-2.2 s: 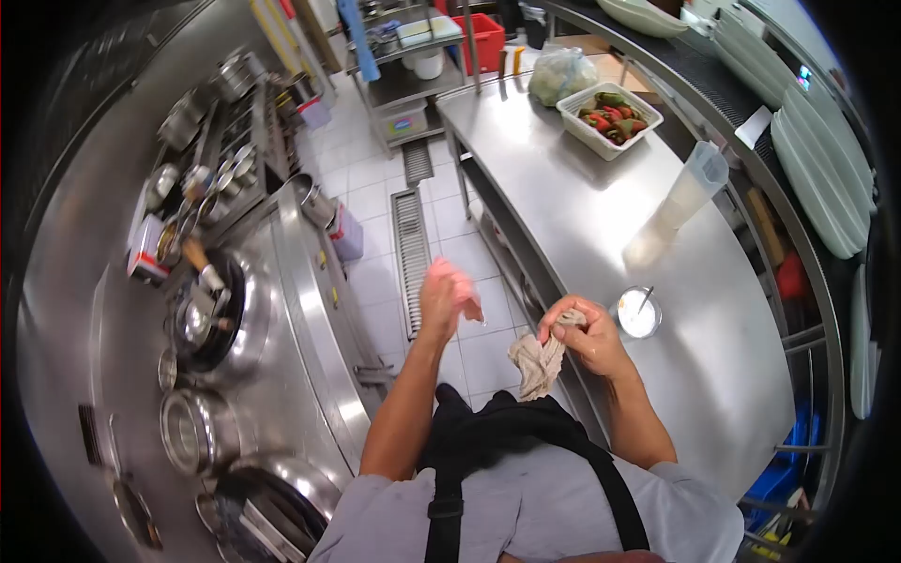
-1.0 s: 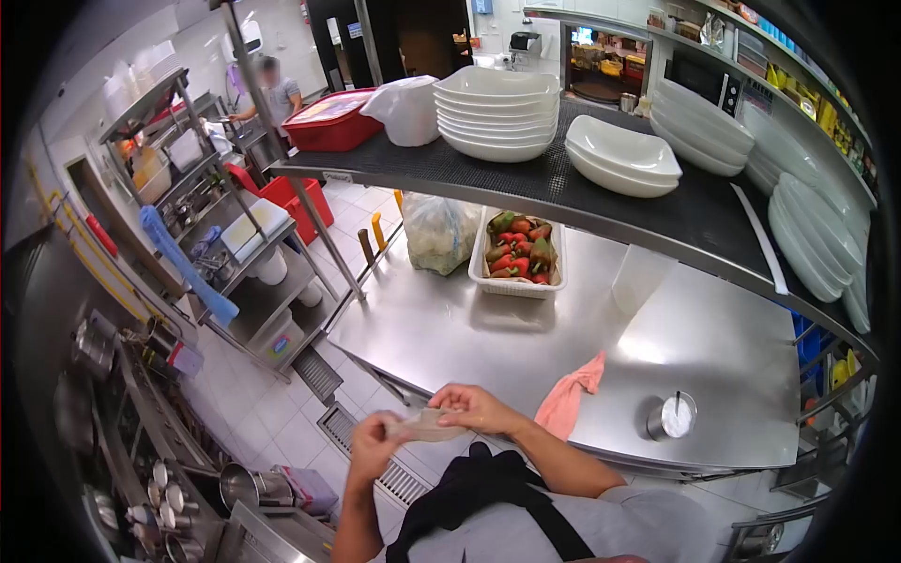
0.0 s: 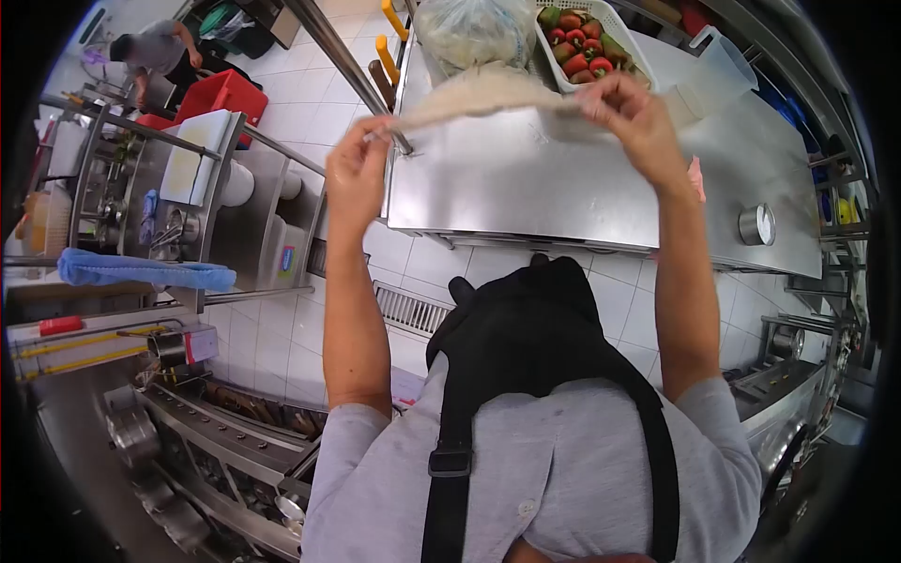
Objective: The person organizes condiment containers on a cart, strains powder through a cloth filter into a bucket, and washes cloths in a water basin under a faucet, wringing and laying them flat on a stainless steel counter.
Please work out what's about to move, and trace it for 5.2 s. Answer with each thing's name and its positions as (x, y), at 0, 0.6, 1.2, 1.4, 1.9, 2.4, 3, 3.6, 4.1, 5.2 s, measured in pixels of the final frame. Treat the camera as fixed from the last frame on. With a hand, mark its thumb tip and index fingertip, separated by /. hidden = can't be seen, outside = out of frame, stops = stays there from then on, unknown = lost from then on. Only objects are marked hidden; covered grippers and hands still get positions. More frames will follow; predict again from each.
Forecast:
beige cloth: (486, 96) (483, 180) (487, 170) (477, 161) (468, 147) (477, 140) (467, 145) (466, 139) (468, 142) (472, 145)
left hand: (386, 134)/(397, 126) (438, 149)/(431, 144) (468, 156)/(449, 127) (465, 136)/(440, 110) (459, 114)/(437, 89) (466, 117)/(451, 88) (450, 114)/(447, 90) (455, 166)/(443, 135) (460, 136)/(439, 107) (466, 150)/(459, 115)
right hand: (585, 107)/(583, 101) (521, 144)/(531, 135) (491, 155)/(508, 124) (477, 144)/(498, 115) (468, 123)/(483, 94) (499, 138)/(520, 108) (462, 130)/(471, 101) (469, 160)/(484, 123) (481, 138)/(502, 103) (655, 168)/(682, 158)

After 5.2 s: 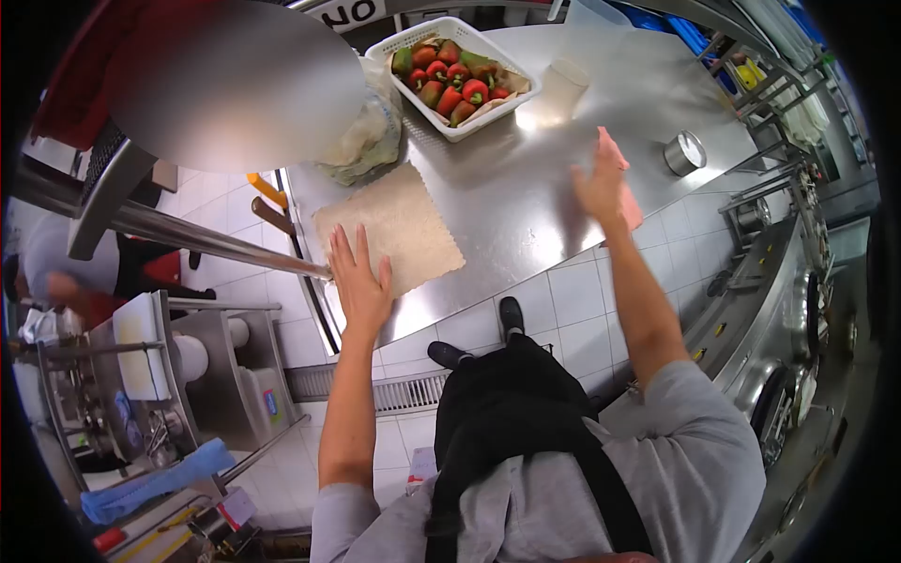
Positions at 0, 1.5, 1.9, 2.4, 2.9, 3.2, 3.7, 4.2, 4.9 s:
pink cloth: (622, 183) (724, 303) (656, 429) (772, 301) (788, 326) (758, 347) (605, 512) (513, 545) (792, 350)
left hand: (386, 257)/(362, 225) (750, 230)/(746, 233) (769, 235)/(765, 237) (775, 297)/(777, 307) (812, 321)/(805, 330) (798, 343)/(792, 353) (725, 404)/(717, 409) (732, 389)/(726, 393) (804, 345)/(799, 347)
right hand: (572, 168)/(593, 143) (750, 309)/(745, 306) (672, 448)/(666, 450) (780, 308)/(781, 308) (796, 324)/(790, 332) (765, 358)/(764, 372) (615, 507)/(613, 519) (513, 545)/(508, 546) (804, 359)/(798, 357)

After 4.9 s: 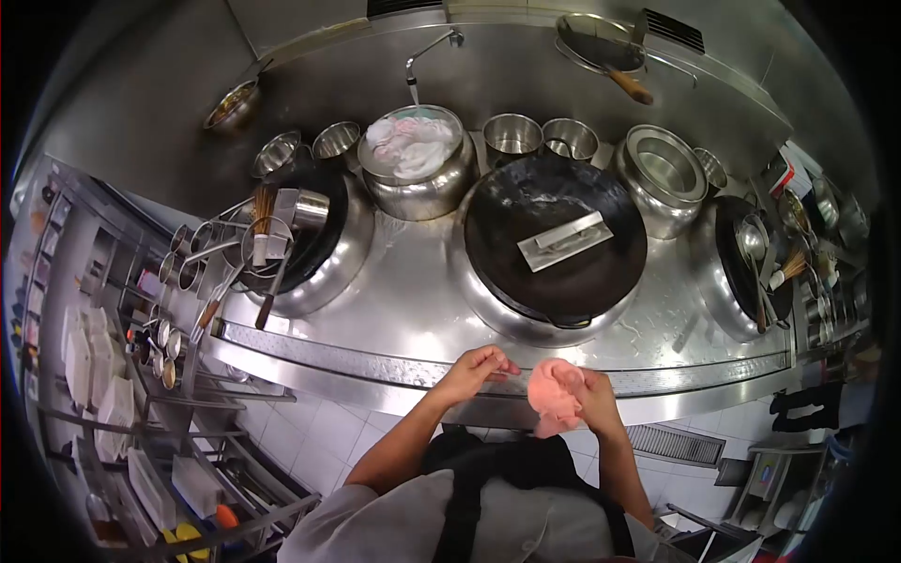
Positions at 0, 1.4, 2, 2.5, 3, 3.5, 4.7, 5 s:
pink cloth: (555, 396) (404, 134) hidden hidden hidden hidden (411, 305) (387, 331)
left hand: (502, 359)/(512, 364) (405, 134)/(412, 130) (413, 104)/(410, 109) (409, 102)/(411, 97) (415, 108)/(424, 111) (383, 119)/(399, 128) (384, 354)/(390, 307) (388, 330)/(390, 303)
right hand: (566, 375)/(558, 377) (408, 134)/(412, 132) (418, 102)/(405, 104) (421, 105)/(416, 109) (414, 103)/(410, 108) (386, 128)/(389, 134) (397, 316)/(400, 317) (375, 339)/(386, 333)

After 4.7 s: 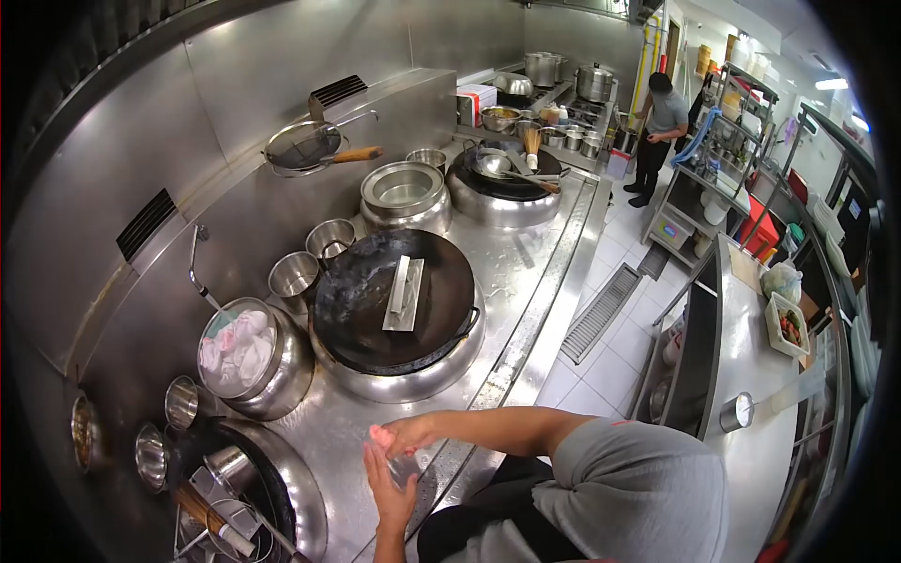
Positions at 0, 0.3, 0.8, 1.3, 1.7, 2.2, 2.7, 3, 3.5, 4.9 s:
pink cloth: (380, 436) (395, 463) (366, 463) (339, 462) (338, 463) (549, 398) (660, 335) (741, 317) hidden hidden
white cloth: (241, 350) (241, 350) (241, 350) (241, 350) (241, 350) (241, 350) (241, 350) (241, 350) (241, 350) (200, 329)
left hand: (415, 477)/(377, 445) (393, 465)/(371, 447) (390, 467)/(397, 464) (315, 463)/(333, 445) (323, 473)/(342, 462) (356, 464)/(364, 455) (406, 476)/(400, 476) (410, 473)/(404, 473) (344, 414)/(343, 408) (160, 315)/(155, 320)
right hand: (382, 453)/(386, 451) (396, 477)/(398, 463) (375, 472)/(371, 464) (328, 464)/(334, 467) (328, 470)/(346, 472) (348, 445)/(366, 469) (663, 325)/(660, 328) (738, 313)/(751, 316) (413, 440)/(438, 445) (194, 268)/(192, 265)

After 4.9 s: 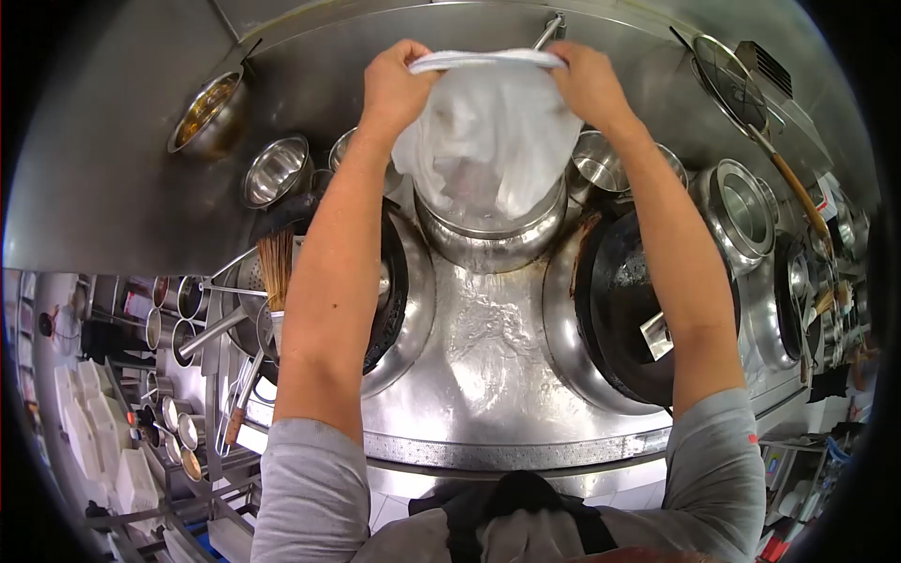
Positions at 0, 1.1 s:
white cloth: (487, 134) (504, 142)
left hand: (443, 68)/(428, 66) (496, 118)/(495, 114)
right hand: (552, 64)/(550, 57) (593, 124)/(573, 129)

